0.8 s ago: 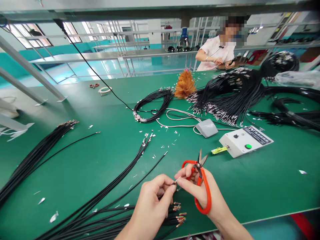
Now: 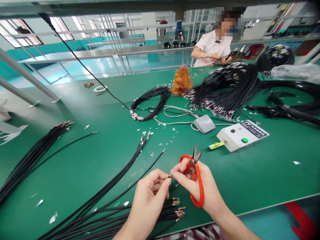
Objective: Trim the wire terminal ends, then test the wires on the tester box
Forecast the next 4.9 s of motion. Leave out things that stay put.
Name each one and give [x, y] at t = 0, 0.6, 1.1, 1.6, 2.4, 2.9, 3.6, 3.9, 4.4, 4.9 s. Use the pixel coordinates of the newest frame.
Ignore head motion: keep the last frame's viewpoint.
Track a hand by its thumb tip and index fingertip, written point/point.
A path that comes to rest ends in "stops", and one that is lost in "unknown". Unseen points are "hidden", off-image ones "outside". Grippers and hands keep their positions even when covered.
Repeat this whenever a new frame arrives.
red-handled scissors: [194, 173] [190, 168] [187, 187] [189, 188] [189, 187] [189, 182] [188, 168] [190, 146] [190, 166] [189, 166]
black wire with stripped end: [166, 179] [164, 177] [161, 174] [163, 176] [163, 176] [155, 174] [163, 178] [164, 179] [164, 176] [160, 174]
left hand: [173, 178]/[170, 186] [171, 174]/[172, 182] [168, 171]/[168, 177] [171, 173]/[170, 181] [170, 173]/[169, 180] [161, 172]/[164, 179] [170, 176]/[169, 186] [170, 179]/[169, 189] [172, 173]/[166, 181] [168, 170]/[163, 179]
right hand: [173, 174]/[183, 173] [172, 170]/[181, 167] [174, 196]/[190, 191] [172, 192]/[189, 192] [174, 194]/[191, 192] [174, 185]/[192, 185] [169, 174]/[181, 174] [177, 145]/[179, 151] [171, 169]/[180, 167] [169, 167]/[176, 166]

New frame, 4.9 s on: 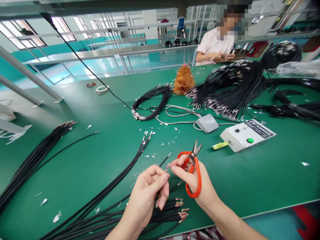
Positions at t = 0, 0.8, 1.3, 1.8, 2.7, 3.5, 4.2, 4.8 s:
red-handled scissors: [192, 167] [190, 170] [187, 171] [186, 172] [178, 176] [189, 170] [180, 174] [181, 174]
left hand: [170, 171]/[165, 180] [166, 171]/[165, 179] [164, 171]/[166, 167] [162, 172]/[165, 164] [161, 172]/[165, 164] [167, 170]/[167, 175] [168, 173]/[165, 181] [167, 174]/[167, 180]
right hand: [172, 168]/[179, 166] [170, 167]/[179, 169] [168, 169]/[177, 172] [168, 169]/[176, 172] [169, 174]/[181, 178] [174, 166]/[180, 172] [175, 171]/[184, 172] [172, 173]/[184, 173]

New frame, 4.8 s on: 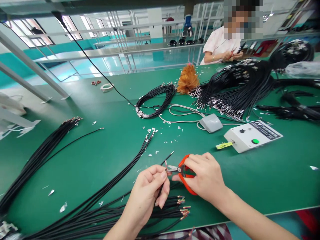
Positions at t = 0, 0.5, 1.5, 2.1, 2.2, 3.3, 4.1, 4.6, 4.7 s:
red-handled scissors: [184, 172] [186, 171] [191, 167] [190, 161] [189, 162] [193, 168] [192, 167] [189, 181] [187, 181]
black wire with stripped end: hidden hidden [167, 169] [170, 175] [169, 174] [167, 175] [167, 174] [161, 170] [163, 171]
left hand: [170, 171]/[169, 177] [175, 179]/[177, 187] [171, 167]/[171, 175] [175, 172]/[175, 183] [175, 172]/[173, 181] [172, 171]/[170, 182] [171, 171]/[171, 180] [165, 168]/[168, 171] [167, 168]/[169, 173]
right hand: [175, 171]/[186, 171] [179, 168]/[190, 173] [177, 167]/[180, 170] [174, 162]/[177, 163] [174, 162]/[177, 165] [172, 169]/[179, 166] [171, 170]/[181, 166] [176, 185]/[193, 183] [172, 187]/[190, 184]

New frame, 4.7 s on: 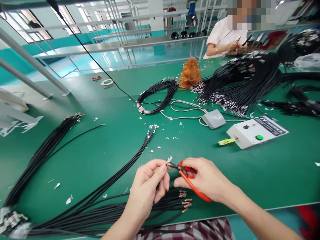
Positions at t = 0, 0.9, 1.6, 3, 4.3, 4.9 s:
red-handled scissors: [188, 176] [190, 176] [193, 163] [194, 163] [195, 176] [186, 170]
left hand: [169, 164]/[171, 168] [165, 162]/[166, 170] [174, 167]/[173, 174] [173, 169]/[172, 180] [176, 167]/[171, 173] [170, 164]/[166, 173]
right hand: [174, 182]/[191, 179] [175, 179]/[194, 181] [172, 166]/[181, 162] [174, 164]/[182, 160] [175, 170]/[184, 172] [177, 168]/[187, 172]

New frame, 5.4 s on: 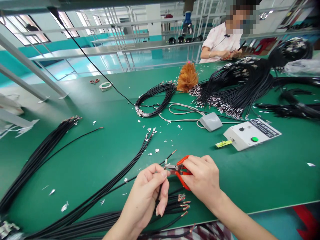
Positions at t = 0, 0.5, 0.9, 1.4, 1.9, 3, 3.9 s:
red-handled scissors: [182, 171] [197, 168] [184, 172] [182, 172] [181, 173] [201, 155] [192, 160]
left hand: [169, 168]/[165, 178] [168, 168]/[165, 175] [169, 170]/[169, 178] [168, 171]/[170, 176] [169, 172]/[171, 177] [162, 203]/[167, 206] [171, 169]/[176, 176]
right hand: [178, 165]/[184, 171] [187, 161]/[186, 177] [178, 168]/[184, 171] [179, 167]/[186, 173] [179, 168]/[186, 174] [194, 146]/[193, 160] [178, 159]/[177, 161]

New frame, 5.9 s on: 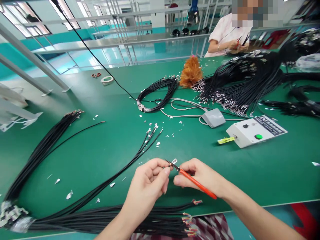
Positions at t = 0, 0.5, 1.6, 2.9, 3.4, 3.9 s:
red-handled scissors: [191, 179] [189, 174] [196, 158] [189, 169] [184, 171] [184, 173]
black wire with stripped end: [167, 167] [161, 164] [168, 168] [163, 167] [163, 169] [165, 170]
left hand: [174, 166]/[172, 171] [167, 165]/[167, 168] [174, 166]/[168, 172] [168, 164]/[168, 159] [168, 167]/[170, 161] [168, 168]/[171, 162]
right hand: [173, 183]/[189, 184] [175, 179]/[191, 182] [180, 155]/[185, 155] [174, 167]/[182, 167] [172, 171]/[188, 174] [172, 174]/[189, 178]

